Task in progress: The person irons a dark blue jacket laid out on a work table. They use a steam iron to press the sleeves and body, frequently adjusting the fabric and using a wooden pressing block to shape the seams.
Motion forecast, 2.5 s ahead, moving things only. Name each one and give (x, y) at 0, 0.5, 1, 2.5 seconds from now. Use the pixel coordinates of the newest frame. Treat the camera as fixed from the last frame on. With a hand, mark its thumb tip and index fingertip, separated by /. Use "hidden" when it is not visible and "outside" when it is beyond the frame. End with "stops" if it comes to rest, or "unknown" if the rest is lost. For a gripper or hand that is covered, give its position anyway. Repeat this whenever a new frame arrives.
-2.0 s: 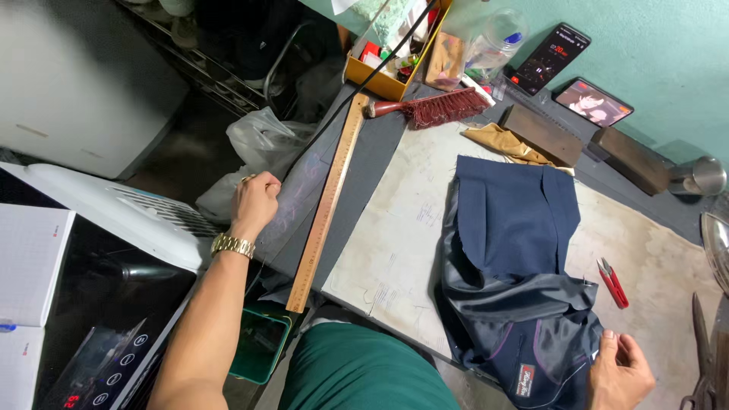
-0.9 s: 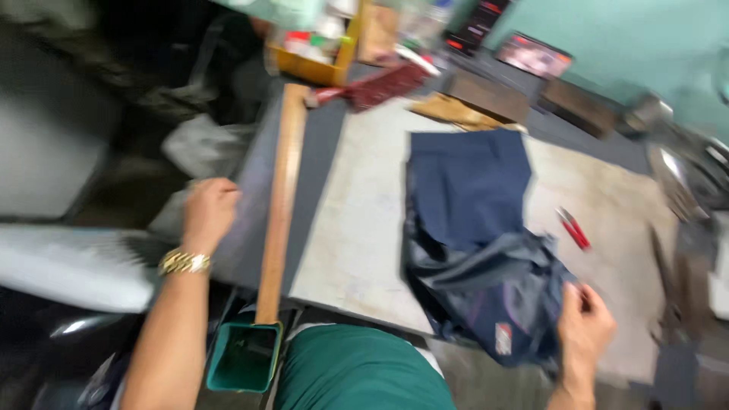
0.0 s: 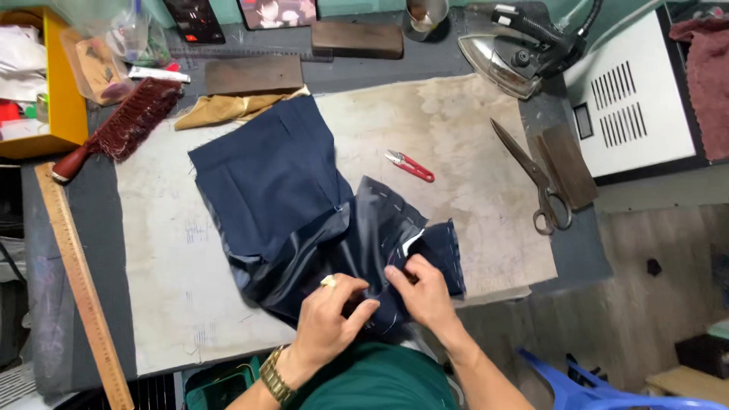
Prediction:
dark blue jacket: (319, 222) (326, 231) (326, 231) (289, 237)
red thread snips: (410, 166) (410, 166) (447, 166) (492, 211)
left hand: (375, 300)/(364, 289) (314, 290)/(313, 254) (259, 305)/(253, 270) (149, 299)/(118, 273)
right hand: (388, 268)/(409, 287) (421, 200)/(418, 214) (452, 181)/(450, 177) (394, 244)/(383, 223)

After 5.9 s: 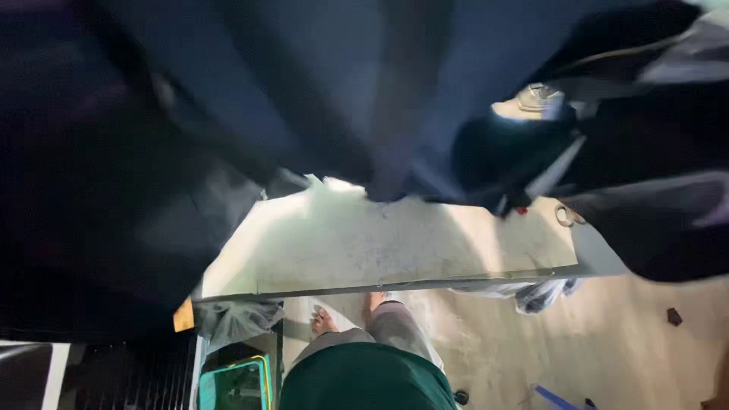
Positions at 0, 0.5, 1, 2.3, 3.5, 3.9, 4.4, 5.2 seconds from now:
dark blue jacket: hidden hidden (384, 139) (367, 156) (377, 156) (372, 150) (370, 151) (359, 148)

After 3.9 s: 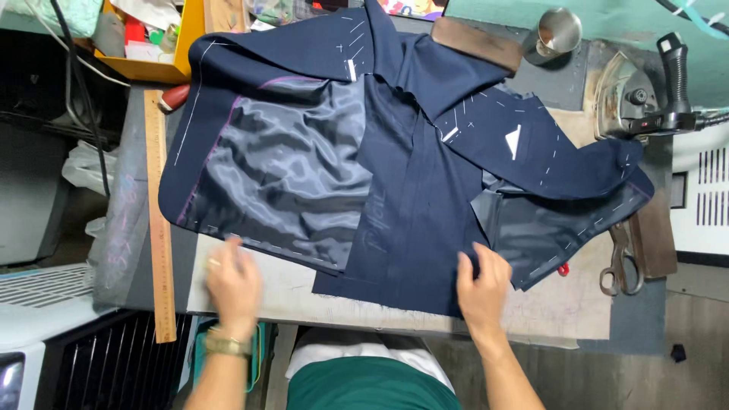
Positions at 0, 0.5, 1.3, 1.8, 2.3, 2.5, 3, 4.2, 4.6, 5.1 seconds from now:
dark blue jacket: (401, 165) (399, 165) (386, 163) (390, 163) (392, 167) (394, 167) (397, 172) (392, 167) stops
left hand: (251, 255)/(253, 241) (240, 241)/(241, 239) (313, 182)/(320, 171) (313, 207)/(318, 196) (320, 281)/(306, 266) (318, 285)/(310, 274) (305, 273)/(314, 261) (318, 274)/(321, 266) (297, 260)/(302, 252) (311, 280)/(312, 276)
right hand: (459, 254)/(471, 245) (323, 193)/(325, 176) (327, 189)/(325, 176) (342, 182)/(332, 165) (348, 179)/(336, 164) (348, 178)/(334, 164) (347, 178)/(334, 163) (350, 155)/(349, 143) (347, 168)/(349, 152) (330, 191)/(333, 178)

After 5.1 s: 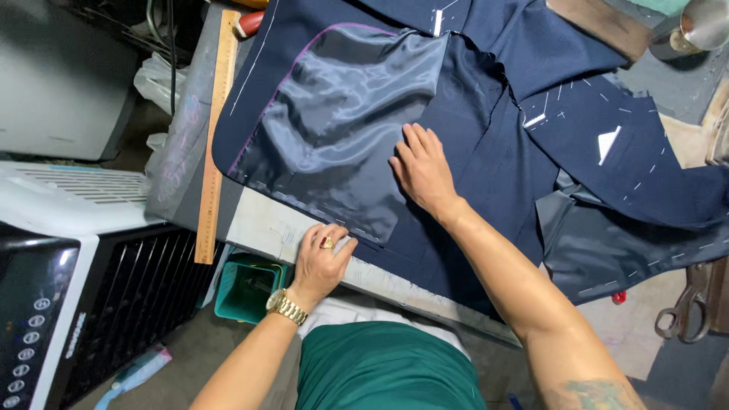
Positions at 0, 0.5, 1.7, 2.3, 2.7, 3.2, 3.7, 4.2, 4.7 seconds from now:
dark blue jacket: (461, 142) (452, 140) (444, 116) (456, 138) (443, 149) (413, 173) (415, 185) stops
pink tailor's chalk: hidden hidden hidden outside (303, 74) (342, 225) (363, 244) (367, 246) (343, 242)
left hand: (352, 245)/(354, 241) (368, 196)/(375, 188) outside outside (302, 65)/(313, 76) (345, 230)/(343, 229) (347, 240)/(365, 239) (348, 240)/(365, 244) (332, 246)/(347, 242)
right hand: (390, 159)/(397, 146) (373, 269)/(373, 265) (372, 228)/(373, 225) (385, 256)/(388, 252) (336, 272)/(341, 264) (367, 246)/(362, 253) (369, 251)/(367, 252) stops

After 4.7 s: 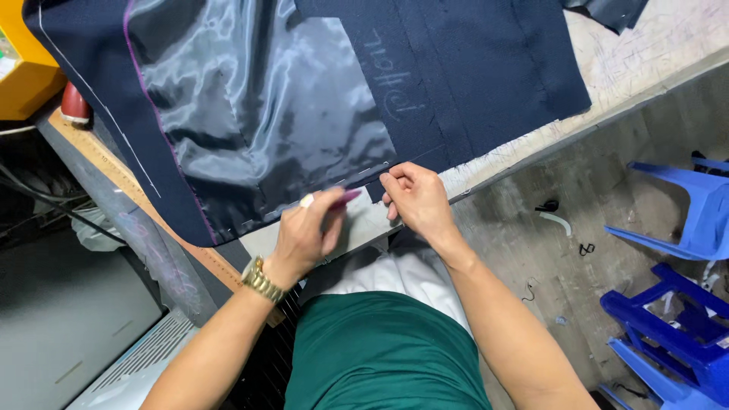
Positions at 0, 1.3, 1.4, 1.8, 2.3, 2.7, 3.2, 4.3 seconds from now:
dark blue jacket: (353, 74) (347, 69) (347, 68) (340, 69) (344, 68) (345, 66) (332, 22) outside
pink tailor's chalk: (347, 197) (343, 173) (348, 180) (359, 186) (363, 185) (368, 184) (323, 223) (332, 215)
left hand: (343, 210)/(349, 193) (346, 182)/(328, 165) (348, 190)/(332, 173) (361, 193)/(353, 183) (364, 192)/(356, 183) (367, 193)/(361, 184) (324, 227)/(308, 210) (668, 6)/outside
right hand: (386, 177)/(384, 179) (372, 183)/(372, 176) (372, 183)/(371, 177) (375, 180)/(373, 178) (379, 179)/(377, 177) (387, 179)/(390, 170) (433, 179)/(433, 177) outside

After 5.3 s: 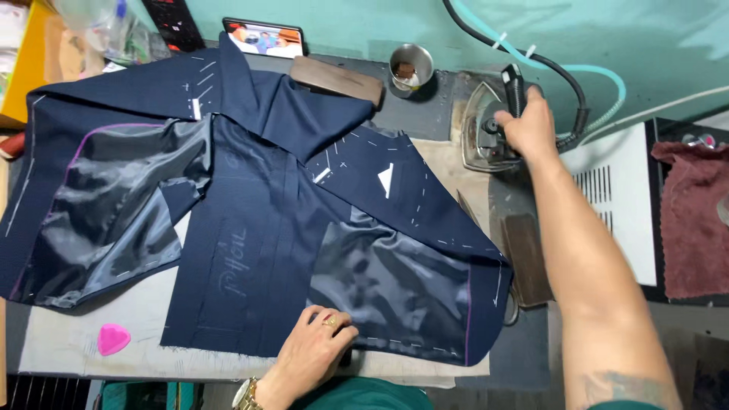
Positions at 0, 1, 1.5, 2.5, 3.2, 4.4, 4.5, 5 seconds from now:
dark blue jacket: (262, 216) (257, 224) (255, 220) (262, 205) (261, 201) stops
steam iron: (497, 125) (490, 110) stops
left hand: (340, 338)/(352, 332) (317, 319)/(313, 303) (306, 281)/(309, 268) (334, 197)/(347, 186) (353, 204)/(358, 187) (346, 215)/(359, 202) stops
right hand: (504, 112)/(528, 92) (451, 162)/(463, 165) (432, 172)/(447, 167) (379, 243)/(378, 236) (428, 170)/(444, 156) (368, 292)/(366, 292) (347, 350)/(343, 347) (385, 330)/(376, 327)

